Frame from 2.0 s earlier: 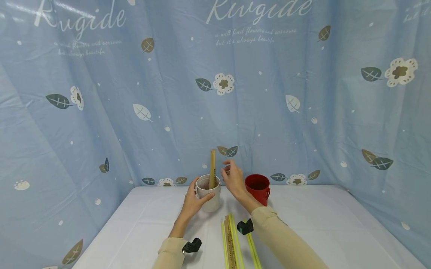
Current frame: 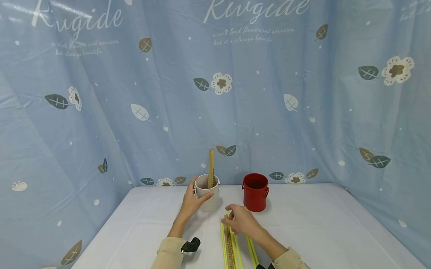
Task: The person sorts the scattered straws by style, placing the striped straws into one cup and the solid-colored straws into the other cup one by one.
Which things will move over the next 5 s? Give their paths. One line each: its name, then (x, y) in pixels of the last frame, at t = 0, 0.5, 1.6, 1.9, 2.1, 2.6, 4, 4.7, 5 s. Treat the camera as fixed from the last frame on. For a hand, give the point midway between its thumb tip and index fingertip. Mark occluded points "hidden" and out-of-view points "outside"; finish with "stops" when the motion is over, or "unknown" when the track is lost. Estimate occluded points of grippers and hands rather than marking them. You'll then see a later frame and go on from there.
tan paper-wrapped straw: (229, 245) (229, 245) (230, 249) (230, 249) (231, 249) (232, 246) (232, 227) (231, 211) (230, 205)
right hand: (222, 218) (222, 228) (221, 242) (222, 240) (223, 237) (224, 233) (226, 218) (228, 200) (228, 195)

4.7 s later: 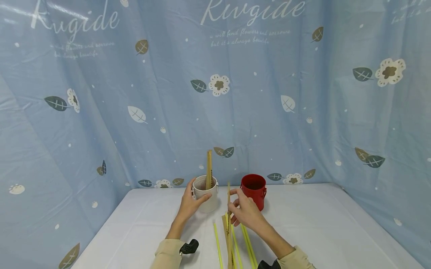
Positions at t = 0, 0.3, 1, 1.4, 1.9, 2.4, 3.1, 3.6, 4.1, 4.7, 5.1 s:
tan paper-wrapped straw: (229, 212) (228, 207) (225, 195) (221, 182) (218, 172) (217, 161) (214, 162) (214, 166) (213, 169) (211, 170) (209, 169)
right hand: (227, 201) (226, 197) (223, 183) (218, 170) (216, 162) (215, 151) (213, 153) (212, 161) (212, 168) (211, 171) (212, 172)

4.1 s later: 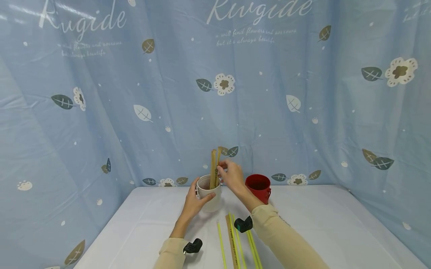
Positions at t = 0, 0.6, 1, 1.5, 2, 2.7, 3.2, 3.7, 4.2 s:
right hand: (216, 167) (215, 170) (217, 171) (218, 177) (221, 190) (224, 205) (225, 215) (225, 225) (224, 230)

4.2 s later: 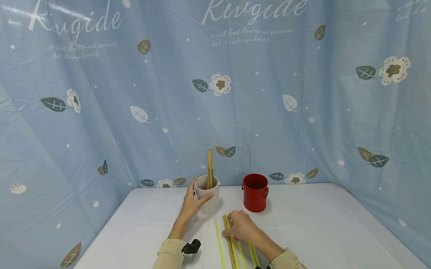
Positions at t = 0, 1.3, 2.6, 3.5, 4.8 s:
tan paper-wrapped straw: (230, 244) (231, 243) (236, 234) (233, 226) (223, 182)
right hand: (223, 231) (223, 234) (227, 219) (228, 201) (223, 166)

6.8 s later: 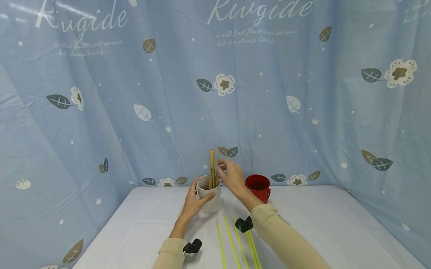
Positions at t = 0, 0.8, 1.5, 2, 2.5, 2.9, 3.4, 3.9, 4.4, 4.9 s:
left hand: (203, 187) (203, 187) (204, 187) (204, 187) (203, 187) (202, 187) (201, 185) (202, 179) (213, 178) (223, 190)
right hand: (215, 167) (215, 171) (218, 177) (220, 183) (226, 189) (233, 189) (249, 181) (259, 179) (261, 184) (259, 187)

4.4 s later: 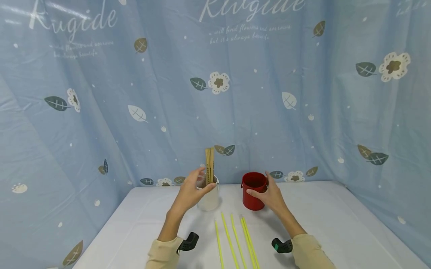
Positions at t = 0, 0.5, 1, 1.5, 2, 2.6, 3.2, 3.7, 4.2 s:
yellow plastic straw: (219, 245) (219, 245) (219, 245) (219, 245) (220, 245) (218, 243) (215, 236) (215, 226) (226, 204)
left hand: (209, 177) (219, 188) (219, 213) (219, 237) (219, 241) (219, 238) (219, 224) (219, 204) (224, 181)

